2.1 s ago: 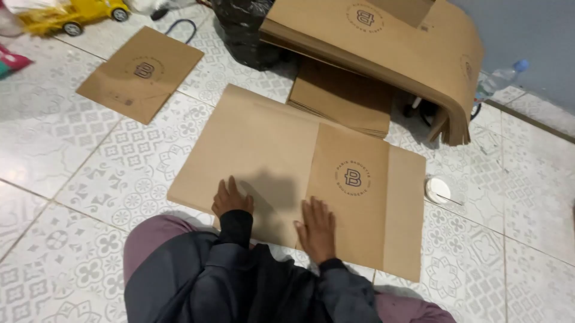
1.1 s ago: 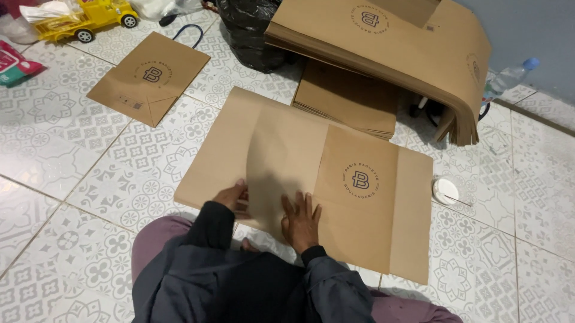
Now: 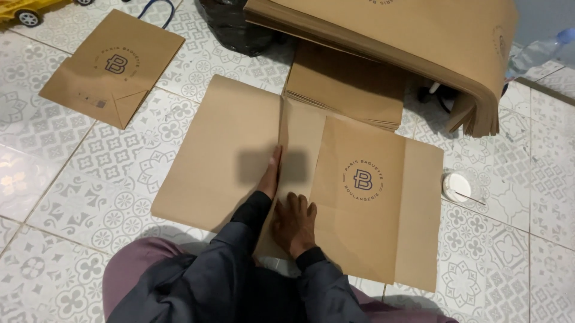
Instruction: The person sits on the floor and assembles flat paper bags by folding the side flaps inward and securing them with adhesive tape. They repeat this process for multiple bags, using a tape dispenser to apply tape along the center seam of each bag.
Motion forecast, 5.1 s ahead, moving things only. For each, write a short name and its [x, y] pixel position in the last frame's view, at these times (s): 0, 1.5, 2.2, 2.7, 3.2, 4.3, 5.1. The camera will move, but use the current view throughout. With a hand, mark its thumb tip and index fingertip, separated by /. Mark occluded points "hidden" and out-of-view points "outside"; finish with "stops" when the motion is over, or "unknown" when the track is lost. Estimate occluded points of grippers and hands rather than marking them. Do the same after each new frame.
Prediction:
unfinished brown paper bag with logo: [330, 188] [339, 190] [347, 190] [350, 187] [351, 187] [342, 188] [341, 189]
left hand: [271, 157]/[276, 145] [316, 137]/[306, 116] [318, 136]/[308, 115] [318, 137]/[316, 115] [319, 137]/[316, 116] [305, 172]/[299, 150] [303, 181]/[296, 156]
right hand: [278, 220]/[278, 202] [328, 149]/[329, 137] [328, 150]/[329, 138] [323, 140]/[329, 126] [325, 136]/[331, 120] [310, 172]/[321, 154] [302, 223]/[314, 202]

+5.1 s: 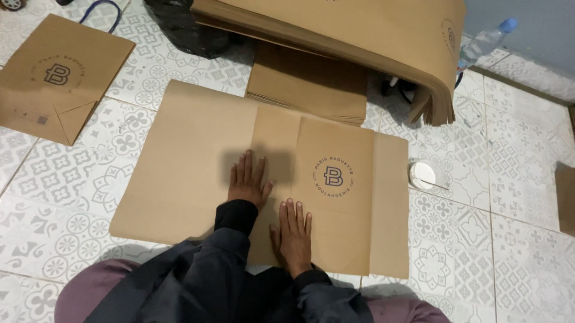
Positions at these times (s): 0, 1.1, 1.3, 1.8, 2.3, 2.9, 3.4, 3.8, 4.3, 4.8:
left hand: [271, 183]/[262, 157] [274, 195]/[259, 168] [274, 196]/[259, 169] [253, 223]/[243, 198] [252, 265]/[235, 241] [266, 207]/[253, 183] [271, 185]/[258, 159] [274, 182]/[261, 157] [276, 181]/[263, 158] [290, 200]/[272, 170]
right hand: [273, 226]/[283, 203] [296, 220]/[303, 200] [271, 233]/[279, 208] [267, 237]/[276, 212] [265, 239]/[275, 214] [267, 238]/[275, 212] [353, 200]/[356, 188] [444, 187]/[447, 178] [442, 189]/[439, 186] [436, 190]/[432, 193]

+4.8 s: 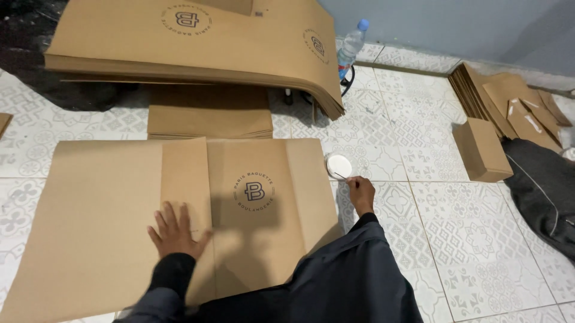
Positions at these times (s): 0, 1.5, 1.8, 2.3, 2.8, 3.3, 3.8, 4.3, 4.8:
unfinished brown paper bag with logo: [230, 206] [205, 209] [208, 208] [215, 207] [215, 208] [216, 207] [210, 207] [215, 208] [217, 207]
thin glue brush: [344, 178] [201, 145] [198, 147] [199, 145] [191, 150] [194, 155] [196, 145] [193, 184] [203, 169]
left hand: [210, 229]/[184, 204] [173, 251]/[172, 228] [200, 275]/[186, 243] [205, 287]/[205, 261] [202, 275]/[207, 260] [209, 286]/[206, 260] [198, 283]/[204, 263] [204, 285]/[205, 260] [205, 282]/[206, 258]
right hand: [349, 178]/[348, 182] [211, 144]/[205, 144] [207, 147]/[200, 146] [210, 142]/[204, 144] [200, 148]/[195, 156] [207, 156]/[197, 157] [207, 145]/[199, 147] [200, 180]/[198, 185] [213, 161]/[204, 165]

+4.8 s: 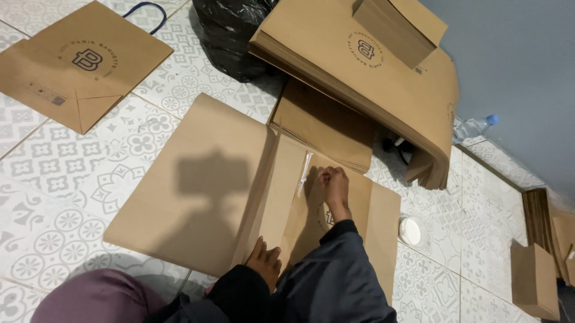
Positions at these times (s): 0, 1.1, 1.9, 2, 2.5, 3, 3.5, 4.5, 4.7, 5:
thin glue brush: [313, 179] [308, 206] [303, 219] [304, 222] [297, 225] [295, 236] [307, 218] [301, 246] [302, 251] [296, 251]
left hand: [278, 285]/[280, 261] [275, 275]/[277, 261] [273, 273]/[277, 258] [268, 276]/[277, 257] [269, 276]/[279, 257] [265, 273]/[278, 257] [262, 275]/[279, 256] [269, 273]/[277, 258] [270, 273]/[277, 257] [270, 289]/[270, 280]
right hand: [327, 178]/[318, 177] [319, 207]/[314, 208] [315, 231]/[314, 228] [312, 234]/[310, 231] [301, 238]/[299, 234] [301, 248]/[299, 244] [315, 227]/[315, 226] [313, 248]/[316, 252] [314, 263]/[312, 262] [303, 263]/[302, 258]

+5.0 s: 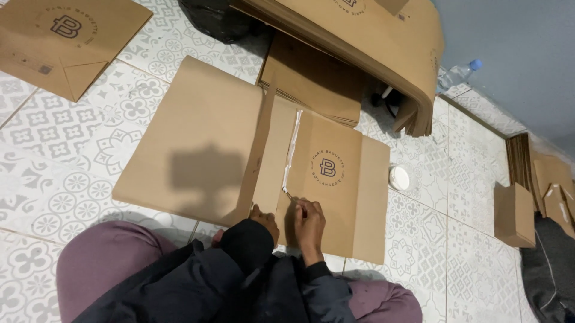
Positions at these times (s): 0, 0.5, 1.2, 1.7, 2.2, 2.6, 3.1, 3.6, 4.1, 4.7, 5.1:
thin glue brush: [292, 197] [289, 209] [296, 210] [295, 207] [297, 197] [293, 208] [291, 221] [289, 233] [283, 239] [282, 244] [281, 245]
left hand: [272, 235]/[271, 228] [270, 243]/[268, 226] stops
right hand: [300, 207]/[299, 203] [295, 219]/[294, 218] [305, 219]/[303, 220] [304, 215]/[302, 211] [309, 207]/[308, 207] [302, 212]/[302, 217] [299, 228]/[299, 233] [300, 246]/[298, 242] [290, 255]/[288, 252] [289, 257]/[287, 257] [292, 258]/[287, 258]

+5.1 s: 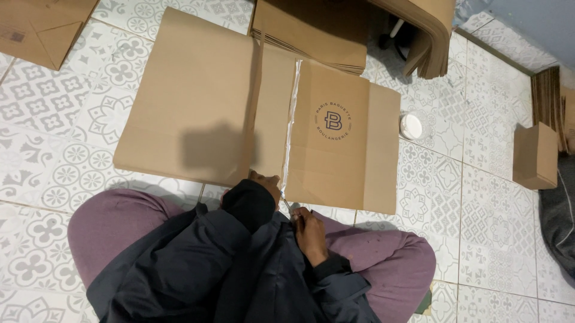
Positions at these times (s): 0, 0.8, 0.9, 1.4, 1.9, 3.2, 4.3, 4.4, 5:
unfinished brown paper bag with logo: [304, 125] [303, 125] [303, 126] [303, 125] [304, 125] [318, 125] [312, 129] [312, 127] [314, 123]
thin glue brush: [287, 203] [297, 201] [297, 200] [294, 185] [296, 171] [424, 135] [417, 135] stops
left hand: [273, 204]/[269, 194] [274, 205]/[270, 195] [275, 205]/[270, 194] [275, 205]/[272, 193] [277, 206]/[273, 195] [259, 126]/[257, 115] [280, 167]/[275, 141] [277, 162]/[275, 138] [276, 98]/[272, 72]
right hand: [298, 214]/[294, 215] [313, 206]/[310, 204] [313, 206]/[309, 204] [309, 187]/[307, 188] [308, 178]/[307, 177] [425, 139]/[426, 140] [281, 178]/[286, 157] [280, 178]/[285, 156] [281, 171]/[287, 148]

